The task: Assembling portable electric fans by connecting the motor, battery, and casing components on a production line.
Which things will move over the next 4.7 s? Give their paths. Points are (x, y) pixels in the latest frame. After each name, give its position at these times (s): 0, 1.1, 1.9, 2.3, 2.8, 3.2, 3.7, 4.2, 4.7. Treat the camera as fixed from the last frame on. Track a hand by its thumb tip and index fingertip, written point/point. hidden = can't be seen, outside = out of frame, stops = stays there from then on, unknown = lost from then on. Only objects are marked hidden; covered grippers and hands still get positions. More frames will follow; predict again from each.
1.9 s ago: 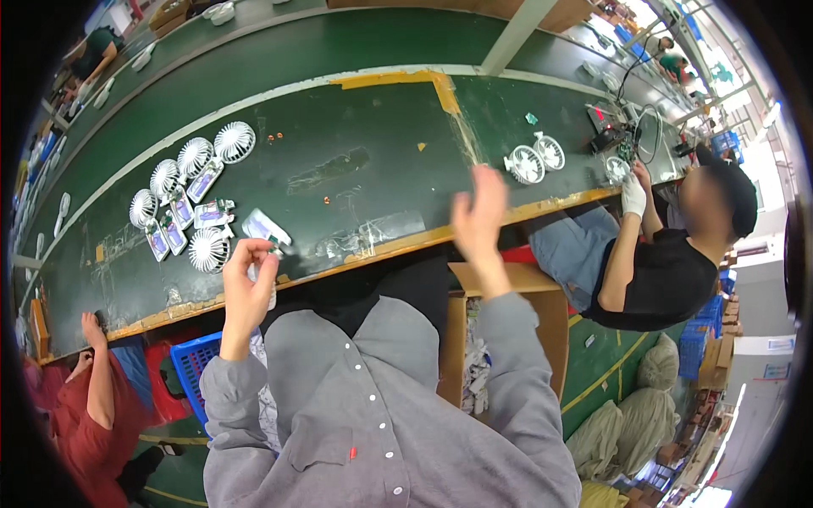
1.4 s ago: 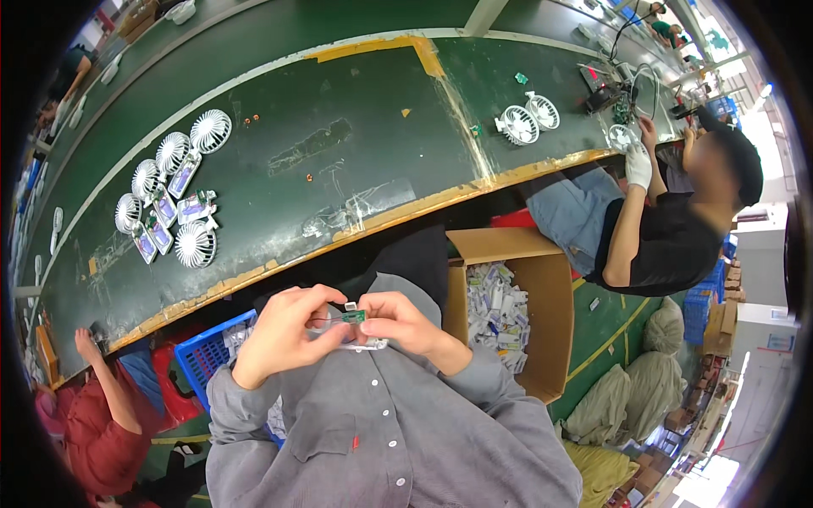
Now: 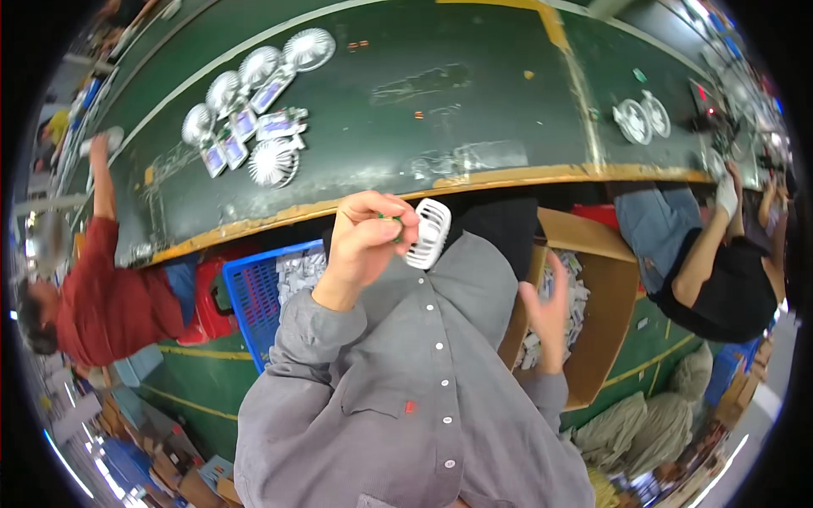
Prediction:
white mini fan: (428, 234) (587, 137) (613, 104) stops
white mini fan: (273, 157) (333, 149) (345, 238) (428, 279) (460, 312) (435, 308) (513, 290) (611, 226) (581, 136)
left hand: (391, 227)/(396, 211) (362, 167)/(333, 133) (361, 247)/(342, 185) (405, 264)/(417, 222) (443, 291)/(457, 277) (425, 279)/(436, 268) (421, 244)/(425, 230) (494, 152)/(509, 121) (258, 100)/(222, 84)
right hand: (530, 287)/(551, 261) (587, 148)/(596, 136) (406, 218)/(392, 232) (442, 233)/(402, 208) (476, 220)/(426, 211) (436, 265)/(430, 267) (552, 307)/(546, 306) (515, 266)/(575, 241) (599, 144)/(587, 131)

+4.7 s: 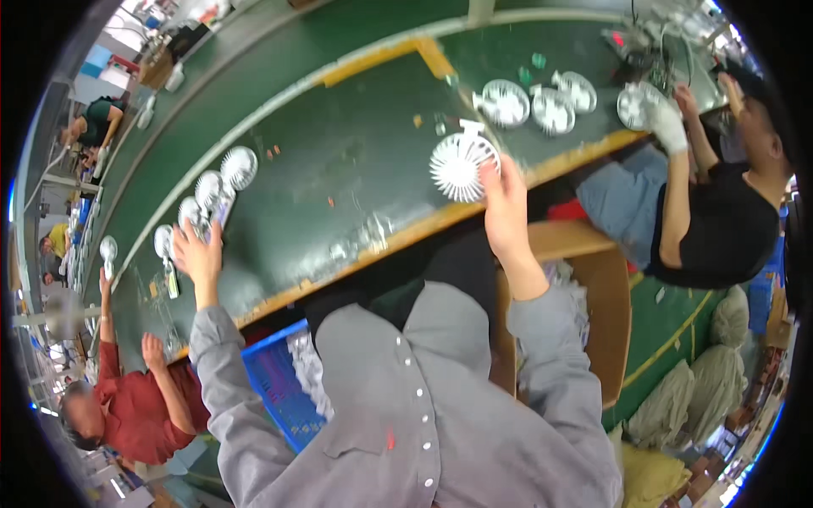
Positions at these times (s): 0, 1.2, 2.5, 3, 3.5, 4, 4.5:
white mini fan: (464, 166) (553, 35) stops
white mini fan with green battery: (165, 241) (165, 241) (165, 241) (165, 241) (165, 241) (165, 241) (127, 195)
white mini fan: hidden hidden hidden hidden hidden (132, 198) (110, 218)
shallow cardboard box of clear plastic parts: hidden hidden (110, 81) (174, 132) (128, 275) outside hidden
left hand: (219, 223)/(188, 215) (248, 254)/(225, 248) (123, 342)/(149, 253) (139, 308)/(164, 216) (215, 206)/(192, 214) (277, 173)/(247, 167) (174, 230)/(156, 237)

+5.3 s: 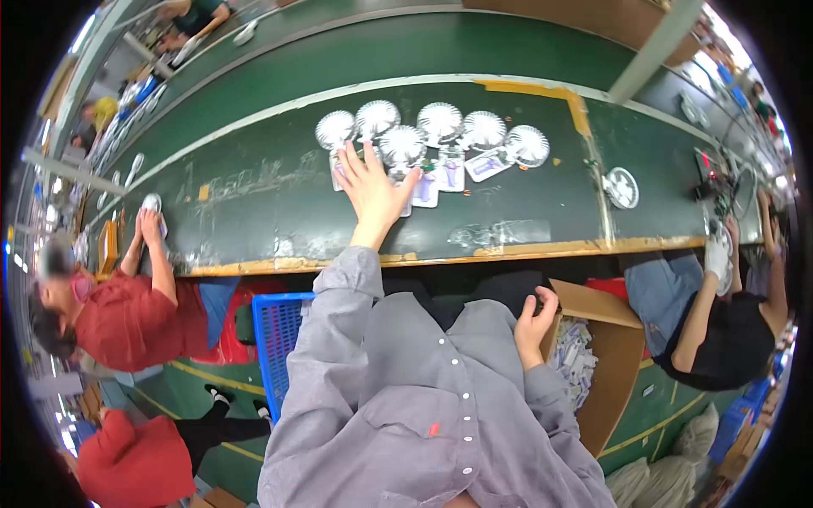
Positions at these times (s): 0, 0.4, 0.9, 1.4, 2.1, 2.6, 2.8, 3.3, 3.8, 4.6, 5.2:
white mini fan: (526, 146) (527, 149) (524, 137) (515, 254) (500, 295) (479, 302) (506, 336) (510, 313) (515, 286) (587, 259) (640, 185)
left hand: (416, 173)/(363, 143) (501, 169)/(502, 157) (517, 124)/(518, 101) (549, 314)/(580, 271) (505, 312)/(525, 291) (502, 346)/(515, 340) (506, 352)/(519, 345) (502, 358)/(510, 356) (456, 282)/(450, 269) (427, 176)/(426, 147) (466, 189)/(482, 170)
right hand: (531, 298)/(538, 290) (515, 314)/(515, 310) (556, 292)/(553, 288) (580, 284)/(564, 248) (555, 316)/(517, 310) (526, 349)/(516, 347) (539, 357)/(519, 353) (549, 398)/(543, 395) (556, 345)/(560, 337) (608, 264)/(598, 246) (594, 189)/(609, 172)

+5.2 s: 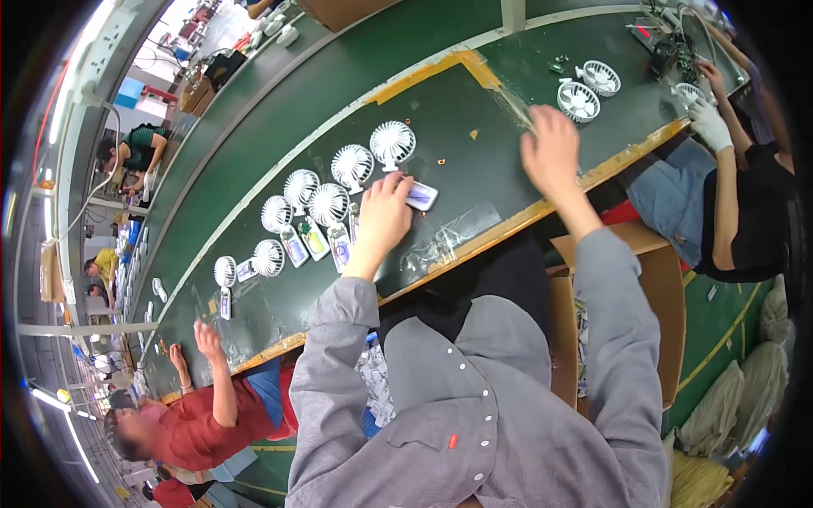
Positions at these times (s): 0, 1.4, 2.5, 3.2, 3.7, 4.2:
white mini fan: (393, 144) (430, 345) (470, 356) (440, 344) (456, 336) (421, 345)
left hand: (405, 206)/(409, 181) (458, 333)/(458, 329) (491, 344)/(499, 350) (484, 359)/(486, 333) (478, 349)/(486, 344) (428, 322)/(433, 315)
right hand: (530, 134)/(534, 107) (477, 342)/(475, 326) (502, 311)/(512, 332) (501, 337)/(495, 341) (491, 346)/(485, 362) (603, 354)/(592, 361)

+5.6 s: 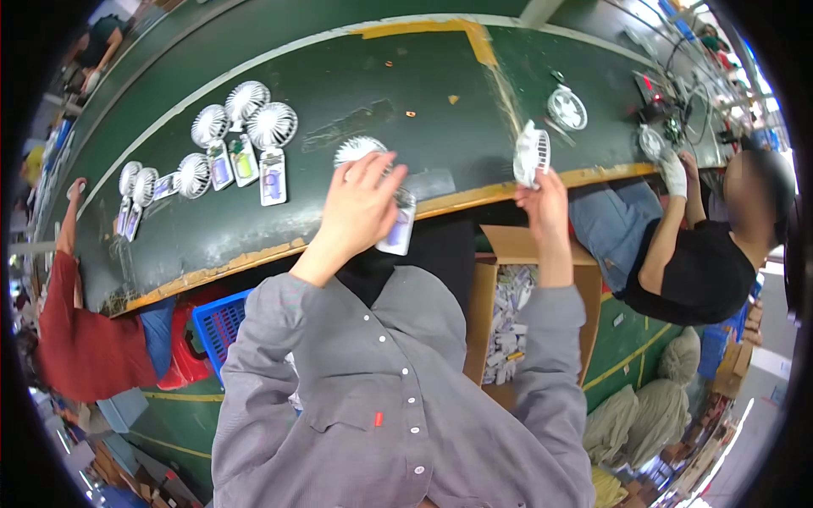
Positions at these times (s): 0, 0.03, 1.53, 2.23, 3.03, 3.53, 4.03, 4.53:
white mini fan: (531, 154) (529, 146) (552, 97) (552, 97) (552, 97) (552, 97) hidden hidden
white mini fan: (362, 161) (362, 165) (378, 283) (422, 337) (398, 285) (482, 190) (549, 109) (556, 106)
white mini fan: (272, 126) (272, 126) (272, 126) (272, 126) (272, 126) (279, 140) (362, 176) (358, 225)
left hand: (392, 198)/(401, 169) (393, 199)/(402, 174) (383, 318)/(391, 304) (447, 375)/(457, 370) (299, 232)/(304, 213) (322, 205)/(304, 175) (368, 198)/(375, 154) (369, 251)/(364, 201)
right hand: (535, 167)/(525, 162) (537, 160)/(528, 158) (393, 313)/(391, 323) (465, 383)/(462, 395) (444, 263)/(419, 257) (520, 199)/(506, 196) (513, 133)/(523, 119) (399, 268)/(414, 249)

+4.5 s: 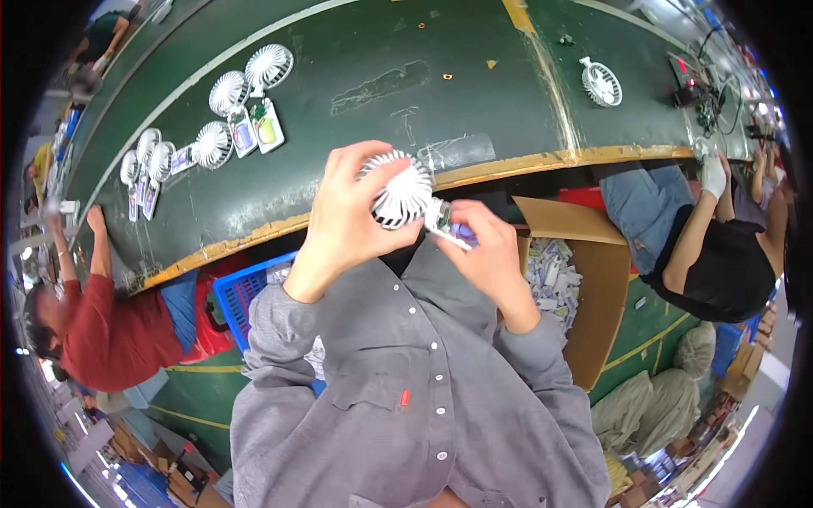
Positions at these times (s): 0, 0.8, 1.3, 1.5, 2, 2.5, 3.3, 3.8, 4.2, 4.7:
white mini fan: (398, 190) (409, 258) (437, 251) (416, 252) (418, 276) (390, 301) (447, 251) (528, 225) (572, 155) (561, 72)
white mini fan with green battery: (268, 67) (268, 67) (268, 67) (268, 67) (268, 67) (268, 67) (268, 67) (268, 67) (268, 67) (312, 74)
left hand: (409, 218)/(406, 165) (424, 271)/(444, 225) (465, 302)/(482, 287) (455, 296)/(474, 288) (458, 325)/(471, 318) (374, 271)/(374, 261) (347, 216)/(346, 194) (361, 197)/(333, 160) (299, 139)/(271, 110) (397, 122)/(382, 89)
right hand: (439, 238)/(456, 218) (476, 275)/(452, 301) (492, 317)/(482, 337) (486, 308)/(477, 321) (470, 327)/(470, 336) (564, 320)/(558, 327) (423, 305)/(493, 201) (567, 248)/(558, 171) (572, 173)/(601, 131) (547, 91)/(541, 62)

